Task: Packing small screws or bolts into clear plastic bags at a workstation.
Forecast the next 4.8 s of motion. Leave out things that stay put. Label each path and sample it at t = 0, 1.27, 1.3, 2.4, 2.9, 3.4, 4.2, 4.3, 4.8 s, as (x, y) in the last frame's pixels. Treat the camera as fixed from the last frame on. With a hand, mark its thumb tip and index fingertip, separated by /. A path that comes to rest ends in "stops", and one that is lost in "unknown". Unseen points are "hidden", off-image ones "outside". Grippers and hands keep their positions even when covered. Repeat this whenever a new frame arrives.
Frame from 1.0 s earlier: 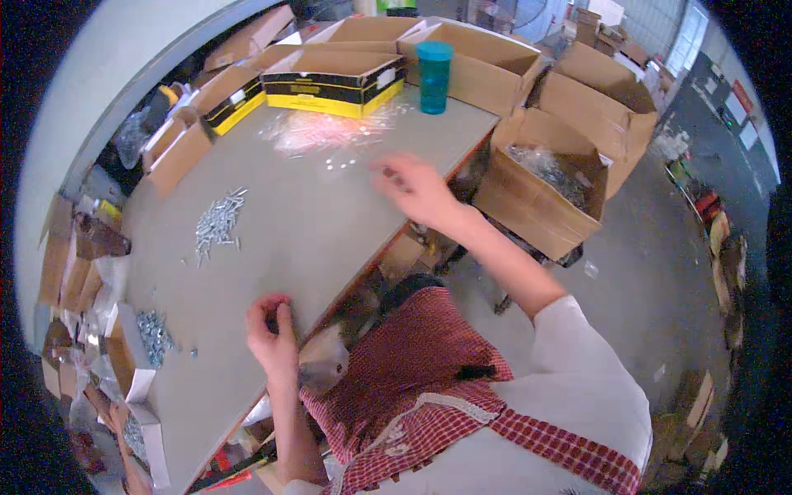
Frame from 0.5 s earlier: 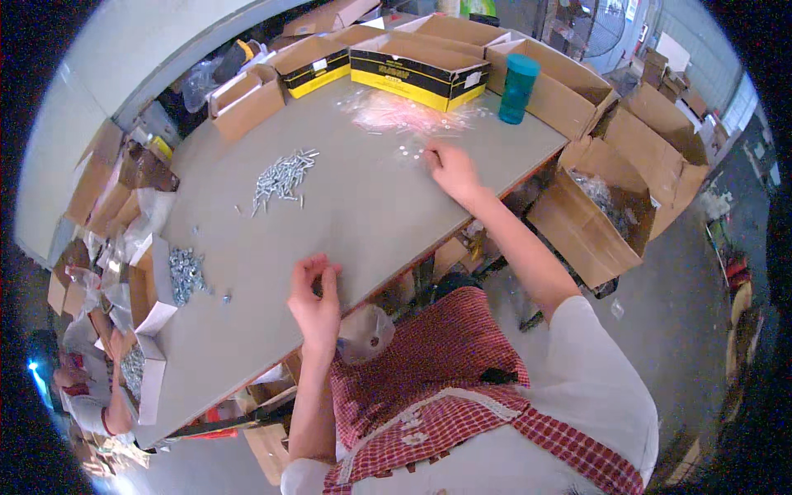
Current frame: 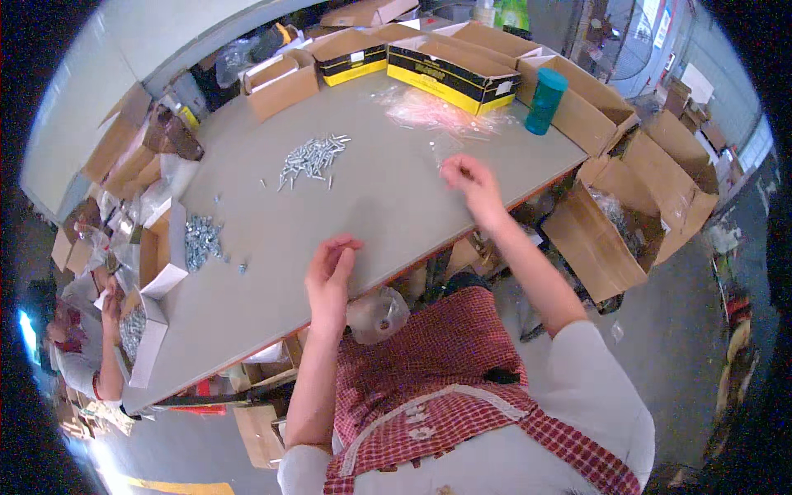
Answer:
small clear plastic bag: (438, 153) (370, 294) (370, 292) (369, 297) (374, 306) (366, 302) (343, 276) (345, 272) (310, 248)
left hand: (352, 250)/(353, 244) (370, 298)/(358, 300) (378, 301)/(367, 304) (370, 304)/(365, 301) (370, 307)/(371, 308) (369, 308)/(365, 311) (327, 269)/(344, 271) (327, 268)/(345, 272) (290, 269)/(282, 266)
right hand: (446, 173)/(446, 173) (386, 318)/(396, 306) (384, 319)/(394, 305) (379, 318)/(384, 302) (383, 305)/(389, 311) (378, 315)/(380, 307) (376, 278)/(369, 272) (379, 275)/(371, 271) (372, 279)/(348, 267)

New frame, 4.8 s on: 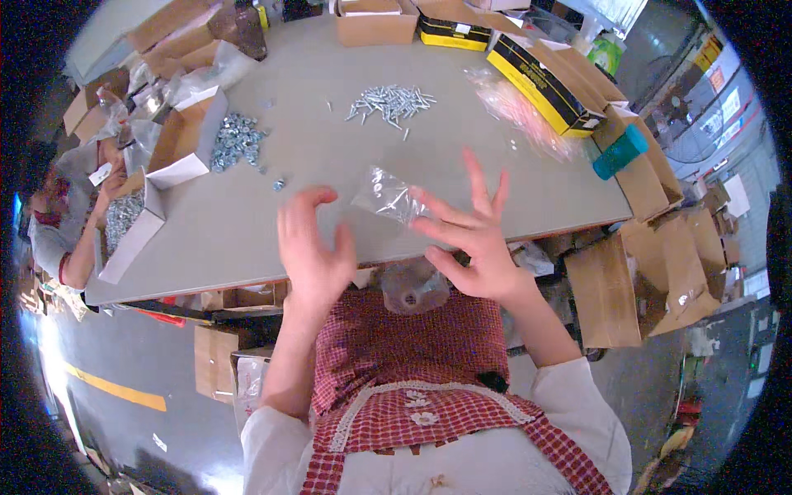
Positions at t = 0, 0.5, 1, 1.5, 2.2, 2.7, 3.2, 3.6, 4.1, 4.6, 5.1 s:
small clear plastic bag: (389, 196) (333, 285) hidden hidden hidden hidden hidden hidden hidden hidden hidden
few silver screws: hidden (396, 112) (423, 147) (423, 228) hidden hidden hidden hidden hidden hidden hidden
small bunch of metal nuts: hidden hidden hidden hidden hidden (301, 155) (287, 144) (292, 144) (297, 143) (347, 162) (410, 189)
left hand: (347, 209)/(341, 202) (350, 273)/(338, 274) (418, 319)/(405, 307) (442, 316)/(432, 296) (449, 299)/(431, 284) (449, 296)/(433, 281) (451, 298)/(438, 283) (449, 298)/(441, 282) (450, 299)/(442, 284) (444, 300)/(434, 290) (436, 302)/(423, 290)
right hand: (434, 251)/(415, 230) (389, 147)/(388, 120) (423, 154)/(425, 131) (431, 191)/(415, 218) (263, 209)/(258, 158) (312, 151)/(300, 120) (293, 149)/(286, 133) (279, 141)/(265, 129) (320, 147)/(298, 129) (367, 179)/(358, 176) (405, 161)/(390, 182)

